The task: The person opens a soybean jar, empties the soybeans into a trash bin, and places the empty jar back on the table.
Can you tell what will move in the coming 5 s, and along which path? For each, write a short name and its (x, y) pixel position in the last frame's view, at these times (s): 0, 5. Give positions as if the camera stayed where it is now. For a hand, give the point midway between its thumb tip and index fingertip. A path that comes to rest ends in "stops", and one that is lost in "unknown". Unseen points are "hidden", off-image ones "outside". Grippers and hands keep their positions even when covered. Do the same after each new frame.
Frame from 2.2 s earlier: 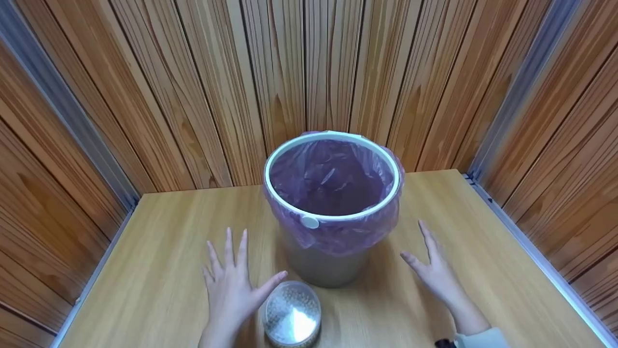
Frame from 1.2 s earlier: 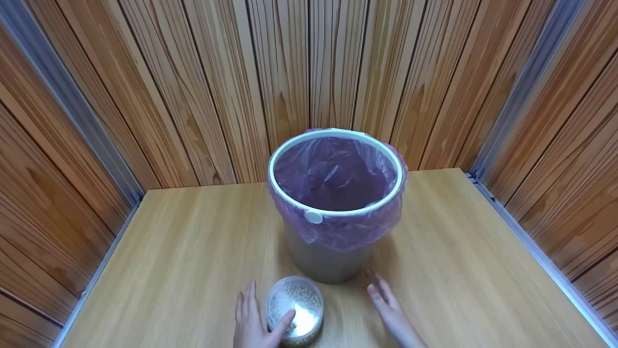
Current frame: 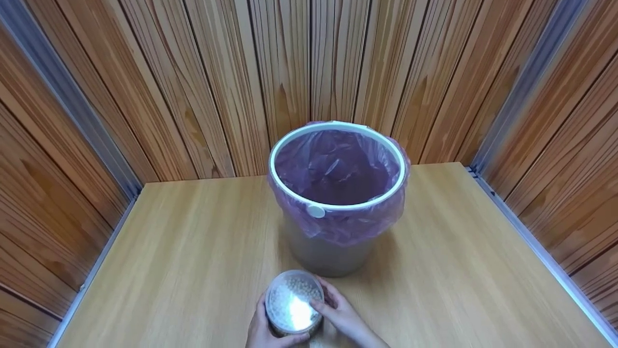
clear plastic jar: (295, 310) (336, 316)
round translucent lid: (295, 301) (336, 296)
right hand: (319, 289) (350, 290)

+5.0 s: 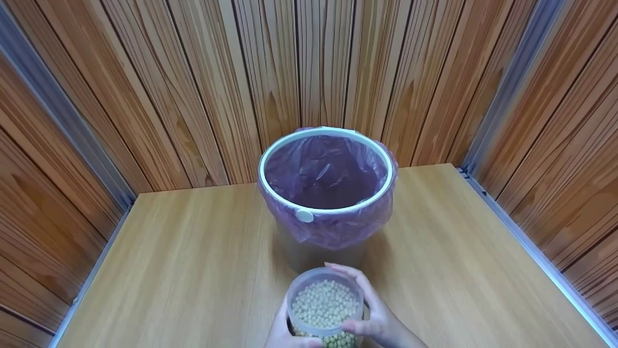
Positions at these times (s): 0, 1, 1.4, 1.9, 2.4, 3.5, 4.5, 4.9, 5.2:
clear plastic jar: (325, 319) (315, 310) (321, 306) (317, 309) (289, 278) (247, 214) (238, 214) (238, 216) (232, 213)
round translucent lid: (325, 300) (315, 284) (321, 279) (330, 270) (366, 251) (411, 262) (405, 281) stops
right hand: (341, 293) (329, 283) (334, 278) (348, 267) (382, 250) (423, 264) (415, 286) (420, 287) (421, 287)

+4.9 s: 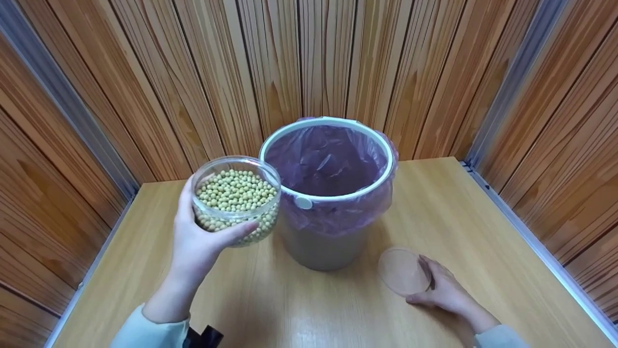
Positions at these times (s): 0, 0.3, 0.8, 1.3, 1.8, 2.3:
clear plastic jar: (237, 201) (230, 197) (228, 183) (241, 169) (242, 161) (242, 160)
left hand: (232, 196) (228, 192) (226, 176) (239, 162) (241, 156) (245, 156)
right hand: (419, 277) (420, 278) (421, 277) (425, 254) (419, 161) (384, 138)

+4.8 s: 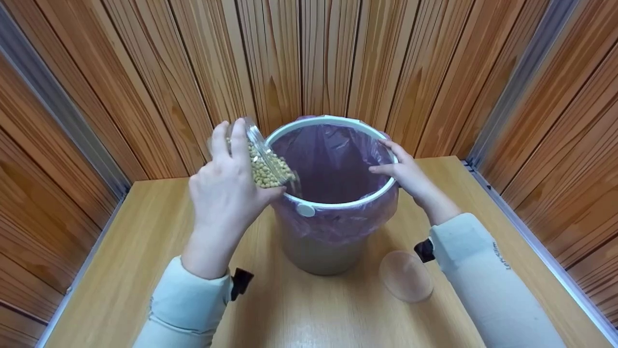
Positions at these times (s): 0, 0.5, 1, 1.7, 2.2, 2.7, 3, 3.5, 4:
clear plastic jar: (252, 157) (255, 156) (255, 156) (257, 154) (255, 153) (256, 152) (257, 152) (262, 150) (270, 149)
left hand: (268, 156) (273, 157) (274, 156) (276, 157) (275, 155) (276, 154) (276, 152) (274, 146) (287, 149)

